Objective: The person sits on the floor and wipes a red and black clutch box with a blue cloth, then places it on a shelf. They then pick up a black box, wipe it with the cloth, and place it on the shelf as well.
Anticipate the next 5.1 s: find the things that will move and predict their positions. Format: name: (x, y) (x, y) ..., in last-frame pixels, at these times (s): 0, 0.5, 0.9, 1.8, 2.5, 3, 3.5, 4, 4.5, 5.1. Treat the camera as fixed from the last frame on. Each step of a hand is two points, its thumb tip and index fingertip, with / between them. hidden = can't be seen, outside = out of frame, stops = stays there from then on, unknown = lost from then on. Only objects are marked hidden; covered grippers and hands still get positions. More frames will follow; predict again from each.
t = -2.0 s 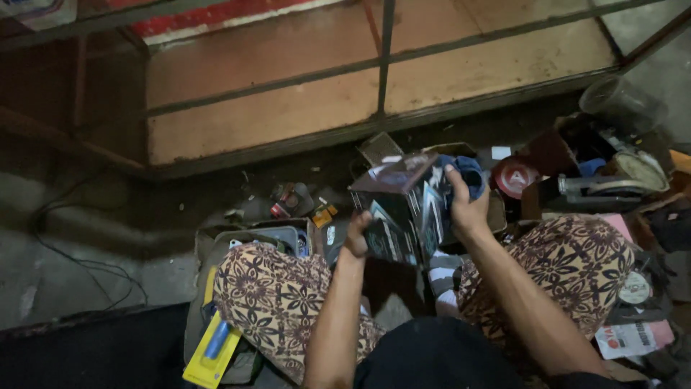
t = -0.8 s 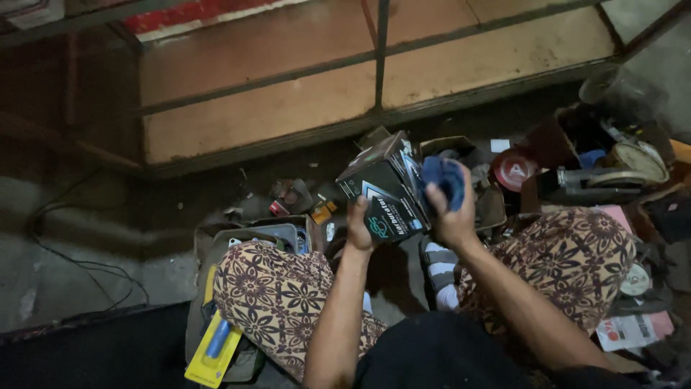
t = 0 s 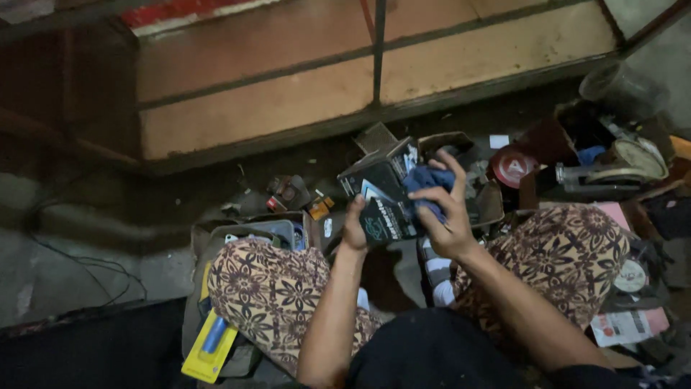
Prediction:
black carburetor box: (384, 191) (397, 194) (400, 199) (378, 190) (397, 209) (376, 184) (391, 180) (378, 182) (378, 181) (391, 185)
blue cloth: (429, 189) (453, 168) (457, 168) (430, 201) (459, 170) (429, 201) (457, 188) (425, 216) (426, 208) (422, 218)
left hand: (360, 195)/(381, 192) (371, 199)/(390, 193) (364, 204)/(390, 197) (351, 201)/(372, 195) (366, 218)/(376, 199) (337, 201)/(363, 180) (350, 195)/(353, 179) (354, 194)/(366, 188) (341, 192)/(362, 182) (349, 187)/(374, 184)
right hand: (419, 213)/(414, 200) (439, 187)/(486, 149) (446, 178)/(461, 159) (420, 210)/(431, 183) (448, 174)/(453, 159) (413, 216)/(415, 197) (434, 197)/(456, 169) (404, 236)/(414, 207) (413, 219)/(422, 200) (405, 248)/(403, 222)

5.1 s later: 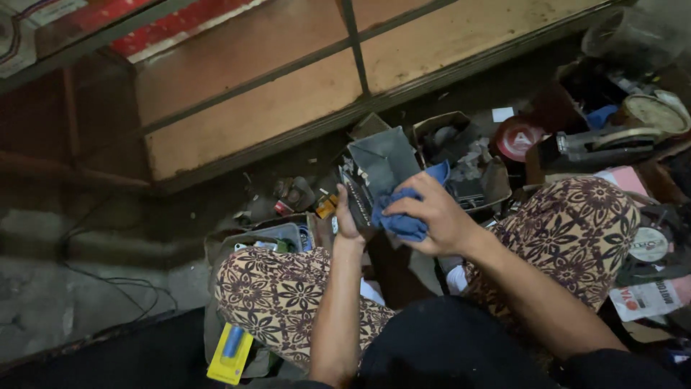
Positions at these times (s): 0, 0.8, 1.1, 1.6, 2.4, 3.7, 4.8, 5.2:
black carburetor box: (380, 176) (399, 197) (408, 210) (404, 206) (398, 196) (368, 178) (389, 163) (376, 170)
blue cloth: (407, 207) (418, 181) (434, 174) (442, 162) (452, 149) (417, 177) (391, 186) (429, 142)
left hand: (339, 185)/(363, 177) (362, 189)/(392, 184) (377, 192)/(398, 194) (377, 195)/(394, 192) (354, 195)/(383, 187) (329, 189)/(352, 172) (402, 197)/(339, 168) (394, 191)/(328, 176)
right hand: (395, 239)/(387, 214) (402, 203)/(405, 177) (415, 180)/(427, 158) (422, 170)/(435, 152) (433, 154)/(449, 136) (401, 187)/(408, 164) (379, 193)/(383, 173) (411, 149)/(424, 132)

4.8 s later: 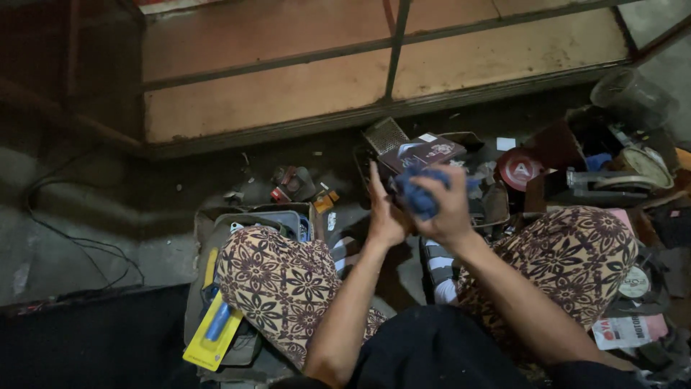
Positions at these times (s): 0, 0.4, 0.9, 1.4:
black carburetor box: (419, 169) (407, 173) (371, 168) (407, 179)
blue cloth: (423, 190) (465, 157) (404, 206) (476, 159)
left hand: (423, 205)/(369, 163) (420, 196)/(356, 168) (364, 180)/(376, 172) (386, 188)/(418, 178)
right hand: (409, 195)/(420, 175) (446, 159)/(464, 145) (400, 223)/(401, 199) (448, 165)/(466, 155)

